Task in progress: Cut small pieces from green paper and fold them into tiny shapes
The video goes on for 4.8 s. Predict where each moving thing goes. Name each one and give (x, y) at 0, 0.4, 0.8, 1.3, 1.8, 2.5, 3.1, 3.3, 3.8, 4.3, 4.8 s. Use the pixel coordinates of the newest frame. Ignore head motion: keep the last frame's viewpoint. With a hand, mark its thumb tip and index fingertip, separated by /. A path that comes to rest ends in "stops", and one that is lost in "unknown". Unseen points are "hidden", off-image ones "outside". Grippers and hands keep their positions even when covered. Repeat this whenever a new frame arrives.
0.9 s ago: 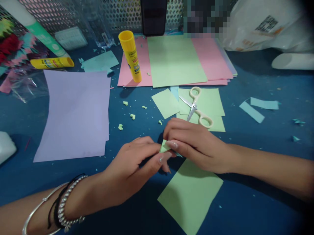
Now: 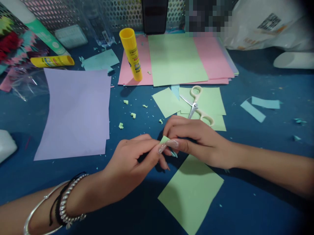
small folded green paper piece: (165, 142) (166, 152) (169, 174) (167, 170) (168, 160) (167, 160) (169, 159) (168, 157) (165, 156) (164, 154) (167, 151)
left hand: (160, 147)/(168, 166) (162, 151)/(159, 181) (162, 170)/(160, 185) (167, 163)/(160, 179) (162, 152)/(162, 178) (160, 152)/(160, 166) (161, 155)/(159, 167) (159, 154)/(159, 165) (159, 149)/(158, 168) (156, 144)/(157, 161) (159, 148)/(163, 167)
right hand: (170, 143)/(175, 155) (173, 172)/(172, 157) (173, 181)/(170, 167) (172, 176)/(170, 167) (170, 166)/(171, 164) (170, 162)/(172, 161) (169, 168)/(170, 167) (169, 162)/(170, 165) (169, 159)/(168, 166) (169, 152)/(170, 165) (171, 151)/(172, 163)

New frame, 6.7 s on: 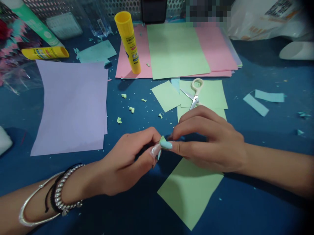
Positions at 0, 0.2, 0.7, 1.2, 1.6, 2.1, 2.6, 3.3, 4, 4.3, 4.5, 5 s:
small folded green paper piece: (163, 141) (163, 147) (162, 155) (163, 157) (162, 158) (161, 156) (165, 139) (163, 136) (164, 139) stops
left hand: (158, 144)/(157, 158) (159, 140)/(155, 162) (164, 143)/(155, 159) (164, 145)/(153, 158) (162, 145)/(150, 161) (162, 142)/(151, 162) (160, 143)/(163, 150) (157, 144)/(156, 148) (165, 154)/(160, 151) (165, 150)/(158, 154) (162, 150)/(155, 154) (163, 149)/(155, 152)
right hand: (174, 144)/(176, 151) (172, 147)/(181, 153) (179, 154)/(171, 158) (175, 157)/(174, 164) (175, 158)/(177, 165) (176, 157)/(172, 162) (171, 147)/(172, 147) (170, 141)/(171, 137) (168, 145)/(172, 141) (169, 146)/(167, 139) (170, 146)/(166, 135) (169, 142)/(163, 142)

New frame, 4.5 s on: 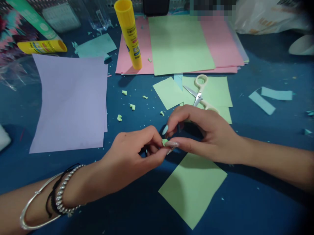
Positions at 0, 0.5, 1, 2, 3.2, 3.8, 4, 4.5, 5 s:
small folded green paper piece: (165, 142) (166, 140) (168, 138) (168, 144) hidden (167, 136) (168, 137) (165, 131) (162, 137)
left hand: (164, 148)/(157, 153) (165, 148)/(157, 150) (168, 146)/(176, 147) (174, 150)/(171, 152) (164, 143)/(177, 145) (164, 139)/(181, 136) (164, 141)/(180, 137) (161, 137)/(180, 131) (168, 143)/(171, 145)
right hand: (172, 145)/(169, 133) (172, 141)/(166, 141) (177, 139)/(173, 142) (173, 143)/(170, 139) (173, 138)/(172, 140) (175, 144)/(177, 144) (173, 145)/(178, 145) (175, 137)/(172, 139) (188, 136)/(168, 142)

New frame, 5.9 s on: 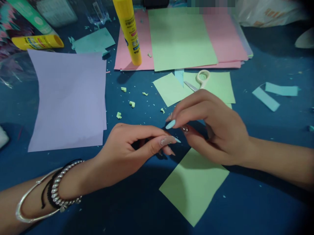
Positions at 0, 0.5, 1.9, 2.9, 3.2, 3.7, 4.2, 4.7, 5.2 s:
small folded green paper piece: hidden hidden (178, 133) (170, 140) (168, 141) (170, 141) (169, 143) (169, 143) (170, 147)
left hand: (170, 139)/(175, 147) (157, 142)/(167, 143) (164, 153)/(176, 124) (162, 138)/(159, 151) (161, 142)/(157, 154) (159, 144)/(158, 157) (170, 146)/(167, 148) (165, 144)/(164, 150) (170, 148)/(162, 155)
right hand: (187, 126)/(177, 129) (187, 127)/(177, 127) (181, 145)/(182, 147) (179, 144)/(179, 152) (174, 148)/(174, 148) (179, 143)/(180, 148) (179, 146)/(179, 149) (182, 143)/(178, 149) (182, 149)/(177, 152)

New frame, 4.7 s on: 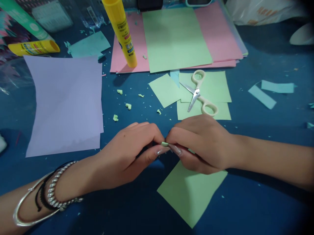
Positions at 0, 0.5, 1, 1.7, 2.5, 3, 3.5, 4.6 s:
small folded green paper piece: (165, 144) (165, 149) (164, 149) (165, 149) (158, 141) (153, 136) (148, 141) hidden
left hand: (161, 146)/(160, 152) (165, 150)/(157, 157) (165, 151)/(155, 159) (163, 151)/(158, 158) (158, 142)/(159, 153) (149, 130)/(147, 146) (145, 138)/(145, 154) (159, 163)/(162, 165)
right hand: (177, 145)/(174, 150) (177, 151)/(173, 153) (177, 151)/(175, 153) (176, 150)/(176, 155) (178, 147)/(173, 155) (198, 146)/(179, 148) (219, 98)/(200, 89) (195, 146)/(185, 118)

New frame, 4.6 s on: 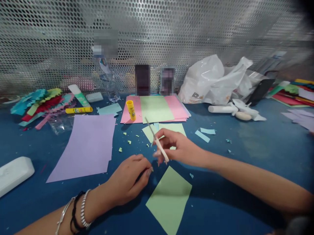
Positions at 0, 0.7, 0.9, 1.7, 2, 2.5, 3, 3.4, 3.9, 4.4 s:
small folded green paper piece: hidden (149, 163) (150, 165) (149, 140) (147, 139) (144, 136) (146, 133) (148, 140) hidden hidden
small white-handled scissors: (157, 142) (154, 152) (153, 151) (162, 145) (162, 146) (162, 146) (162, 141) (164, 148) (164, 154) (167, 158)
left hand: (148, 171)/(150, 175) (144, 162)/(145, 171) (146, 164)/(146, 171) (146, 137)/(146, 147) (144, 137)/(144, 145) (147, 135)/(145, 132) (149, 133)/(149, 133) (153, 140)/(150, 143) (159, 150)/(159, 150) (161, 155)/(161, 153)
right hand: (157, 151)/(155, 143) (157, 167)/(149, 161) (157, 164)/(148, 159) (165, 157)/(163, 154) (167, 157)/(163, 154) (164, 153)/(161, 155) (163, 151)/(159, 152) (167, 159)/(162, 159) (165, 172)/(168, 164) (166, 171)/(168, 168)

